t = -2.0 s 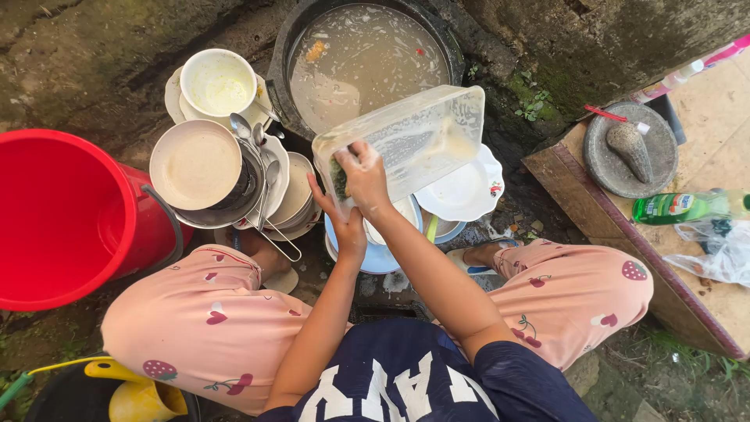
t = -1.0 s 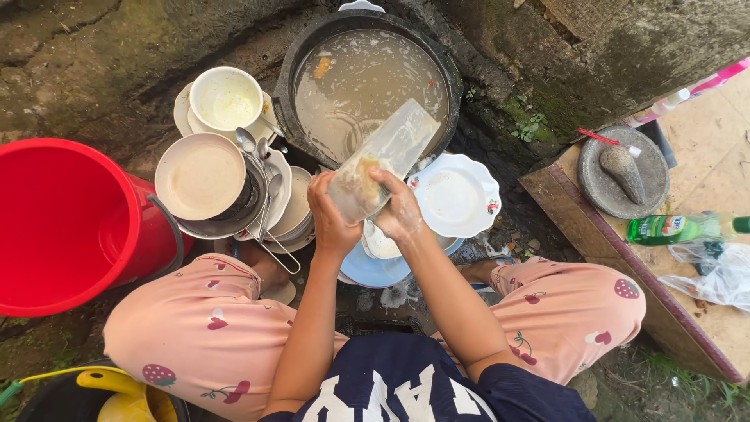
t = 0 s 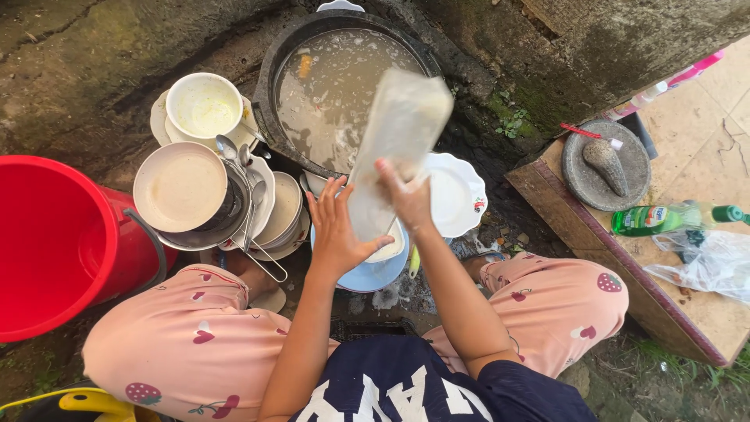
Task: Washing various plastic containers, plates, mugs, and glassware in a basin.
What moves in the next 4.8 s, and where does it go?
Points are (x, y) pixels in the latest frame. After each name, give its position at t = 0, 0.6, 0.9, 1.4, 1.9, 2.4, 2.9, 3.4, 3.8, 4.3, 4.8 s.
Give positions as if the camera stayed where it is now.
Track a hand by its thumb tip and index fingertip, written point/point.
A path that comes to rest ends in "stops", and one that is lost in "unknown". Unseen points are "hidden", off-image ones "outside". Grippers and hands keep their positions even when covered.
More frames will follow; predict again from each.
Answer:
clear rectangular plastic container: (396, 150) (397, 165) (397, 165) (375, 176) (379, 178) (371, 184) (375, 191) (386, 154) (408, 156) (413, 160) (420, 151)
yellow-green sponge: (382, 184) (390, 196) (392, 201) (413, 179) (380, 196) (403, 189) (403, 197) (374, 211) (399, 177) stops
left hand: (391, 240)/(350, 185) (382, 219)/(346, 173) (382, 222)/(348, 170) (374, 229)/(352, 179) (376, 220)/(342, 178) (376, 227)/(354, 181) (380, 236)/(351, 184) (384, 227)/(351, 180) (378, 233)/(357, 196) (373, 230)/(346, 191) (376, 240)/(340, 191)
right hand: (387, 159)/(388, 165) (410, 172)/(408, 164) (395, 184)/(390, 176) (436, 149)/(421, 144) (389, 179)/(375, 170) (425, 163)/(401, 155) (421, 168)/(392, 163) (384, 194)/(383, 174) (410, 161)/(398, 155) (415, 165)/(400, 159) (414, 162)/(403, 150)

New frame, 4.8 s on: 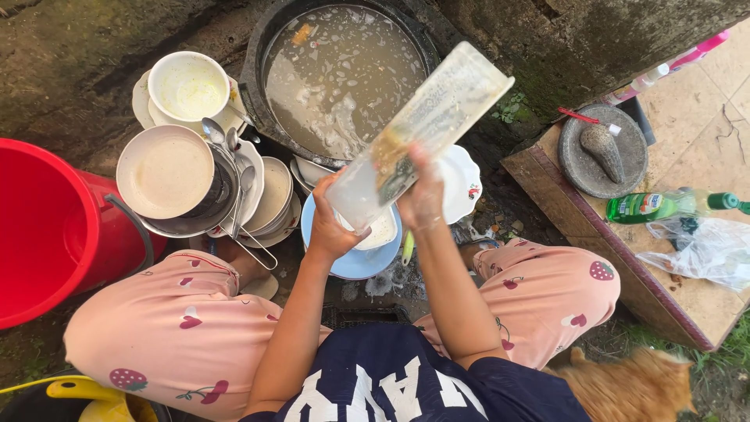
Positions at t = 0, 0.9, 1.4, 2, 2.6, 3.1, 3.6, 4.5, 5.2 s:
clear rectangular plastic container: (417, 136) (404, 155) (406, 153) (303, 116) (319, 117) (310, 113) (318, 110) (373, 123) (367, 139)
yellow-green sponge: (394, 163) (458, 130) (433, 124) (365, 215) (363, 205) (358, 214) (375, 205) (354, 159) (375, 126)
left hand: (372, 227)/(335, 177) (363, 218)/(334, 189) (369, 223)/(337, 194) (304, 196)/(262, 179) (311, 193)/(276, 181) (285, 194)/(289, 183) (291, 193)/(291, 182) (366, 207)/(310, 182) (359, 221)/(315, 187)
right hand: (411, 147)/(400, 134) (500, 96)/(472, 100) (462, 101)/(437, 98) (364, 212)/(361, 207) (365, 218)/(362, 199) (358, 224)/(361, 207) (373, 196)/(369, 200) (355, 155)/(344, 149) (385, 98)/(365, 99)

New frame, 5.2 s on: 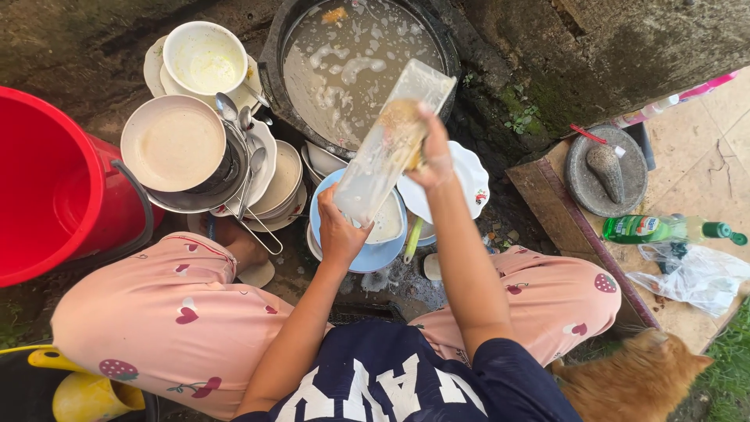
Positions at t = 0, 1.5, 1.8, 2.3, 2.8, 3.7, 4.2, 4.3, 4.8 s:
clear rectangular plastic container: (393, 143) (371, 190) (379, 198) (385, 169) (385, 144) (391, 164) (402, 166) (399, 157) (375, 145)
yellow-green sponge: (403, 131) (416, 171) (412, 182) (346, 207) (376, 148) (375, 156) (400, 136) (378, 143) (343, 205)
left hand: (374, 223)/(335, 185) (325, 195)/(317, 171) (328, 199)/(322, 172) (335, 189)/(320, 171) (377, 210)/(344, 176) (326, 192)/(329, 176) (322, 193)/(337, 178) (315, 195)/(334, 181) (342, 203)/(321, 172)
right hand: (419, 105)/(396, 104) (428, 184)/(417, 165) (416, 192)/(419, 181) (334, 208)/(334, 201) (375, 154)/(367, 147) (367, 146)/(374, 142) (388, 127)/(398, 120) (375, 135)/(373, 138) (341, 191)/(324, 185)

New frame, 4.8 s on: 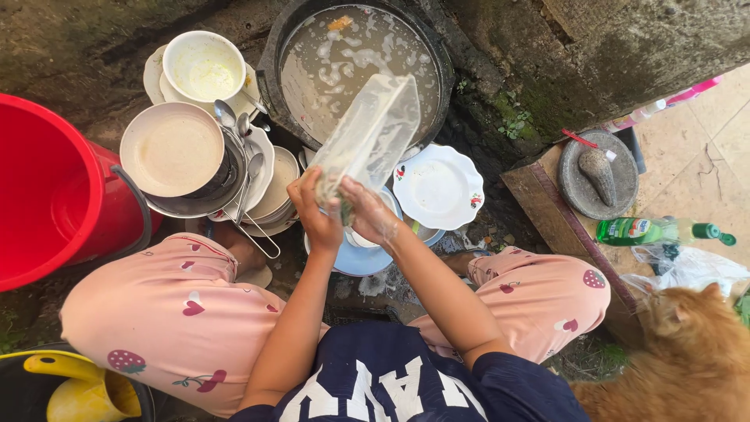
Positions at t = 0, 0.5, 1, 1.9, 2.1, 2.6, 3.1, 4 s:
clear rectangular plastic container: (369, 143) (370, 124) (296, 130) (297, 140) (308, 138) (312, 139) (288, 142) (358, 148)
yellow-green sponge: (339, 202) (390, 191) (381, 207) (362, 217) (364, 216) (368, 222) (389, 192) (363, 136)
left hand: (338, 199)/(316, 169) (297, 182)/(337, 168) (295, 175)/(288, 157) (316, 182)/(300, 157) (318, 180)/(311, 161) (323, 181)/(322, 165) (325, 201)/(300, 151) (366, 223)/(359, 164)
right hand: (337, 187)/(320, 182) (389, 182)/(386, 160) (382, 205)/(385, 202) (362, 233)/(364, 198) (363, 225)/(366, 204) (360, 226)/(370, 208) (390, 186)/(394, 180) (371, 150)/(363, 126)

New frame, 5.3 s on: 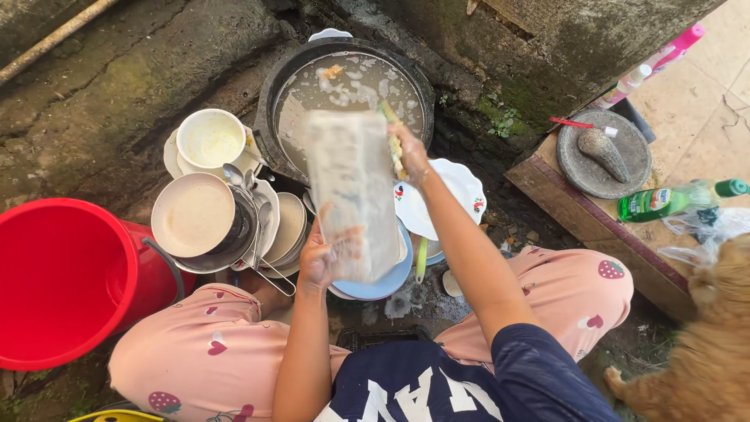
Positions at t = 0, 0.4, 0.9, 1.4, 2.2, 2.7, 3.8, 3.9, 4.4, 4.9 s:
clear rectangular plastic container: (352, 195) (334, 178) (332, 172) (330, 177) (367, 192) (314, 187) (315, 174) (319, 174) (364, 187) (344, 186)
yellow-green sponge: (394, 141) (391, 201) (366, 188) (347, 224) (358, 135) (338, 187) (385, 190) (382, 192) (396, 144) (342, 208)
left hand: (333, 251)/(329, 203) (306, 218)/(308, 184) (300, 208)/(313, 192) (306, 208)/(321, 205) (327, 206)/(345, 207) (296, 203)/(312, 192) (310, 219)/(339, 202) (315, 221)/(338, 207) (324, 212)/(348, 215) (321, 217)/(345, 205)
right hand: (388, 129)/(374, 132) (389, 191)/(375, 182) (371, 176)/(344, 153) (352, 217)/(323, 200) (366, 151)/(348, 126) (347, 200)/(336, 175) (396, 183)/(379, 168) (390, 187)/(374, 172) (394, 144)/(397, 117) (350, 220)/(334, 192)

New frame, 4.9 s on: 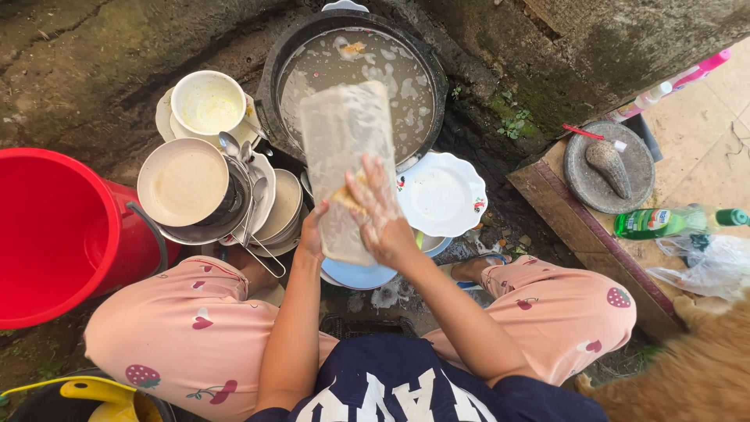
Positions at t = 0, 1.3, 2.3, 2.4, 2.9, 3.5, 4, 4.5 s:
clear rectangular plastic container: (350, 171) (352, 178) (352, 157) (344, 150) (304, 164) (290, 149) (311, 117) (358, 165)
yellow-green sponge: (353, 193) (390, 162) (382, 106) (375, 111) (376, 181) (383, 187) (351, 174) (407, 121)
left hand: (325, 201)/(349, 191) (323, 221)/(350, 186) (323, 201)/(349, 170) (317, 191)/(333, 165) (288, 198)/(305, 175) (297, 178)/(297, 166) (338, 181)/(348, 169) (387, 215)/(385, 194)
right hand: (359, 208)/(347, 176) (400, 161)/(407, 129) (387, 94)/(392, 53) (373, 113)/(369, 93) (378, 179)/(389, 156) (385, 188)/(397, 168) (342, 196)/(349, 162) (411, 118)/(412, 86)

